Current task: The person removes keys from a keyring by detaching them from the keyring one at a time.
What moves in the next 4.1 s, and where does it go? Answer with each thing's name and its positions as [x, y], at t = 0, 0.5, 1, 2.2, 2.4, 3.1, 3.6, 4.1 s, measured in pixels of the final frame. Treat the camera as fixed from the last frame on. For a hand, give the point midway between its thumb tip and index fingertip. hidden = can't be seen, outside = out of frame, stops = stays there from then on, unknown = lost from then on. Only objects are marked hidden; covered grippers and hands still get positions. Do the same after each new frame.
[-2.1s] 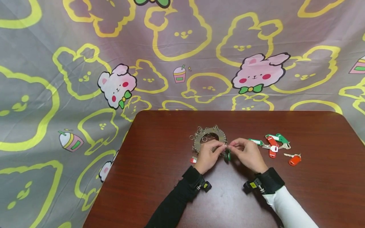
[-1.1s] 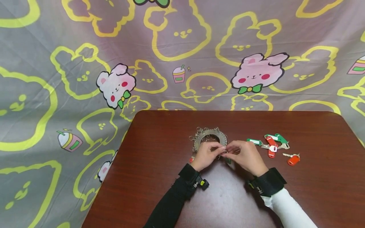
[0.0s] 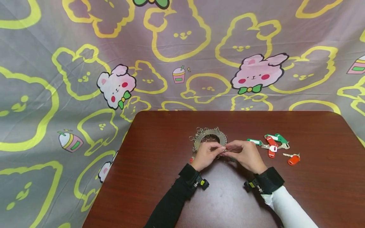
key with green tag: [231, 159] [232, 159] [234, 159] [261, 150] [261, 150] [267, 150] stops
key with red tag: [192, 160] [192, 160] [192, 160] [192, 160] [192, 160] [229, 162] [229, 160] [237, 152]
left hand: [226, 150] [226, 150] [225, 150] [228, 156] [228, 156] [217, 149] [218, 146] [224, 154]
right hand: [224, 151] [225, 151] [226, 151] [259, 144] [258, 142] [230, 155] [223, 155] [230, 153]

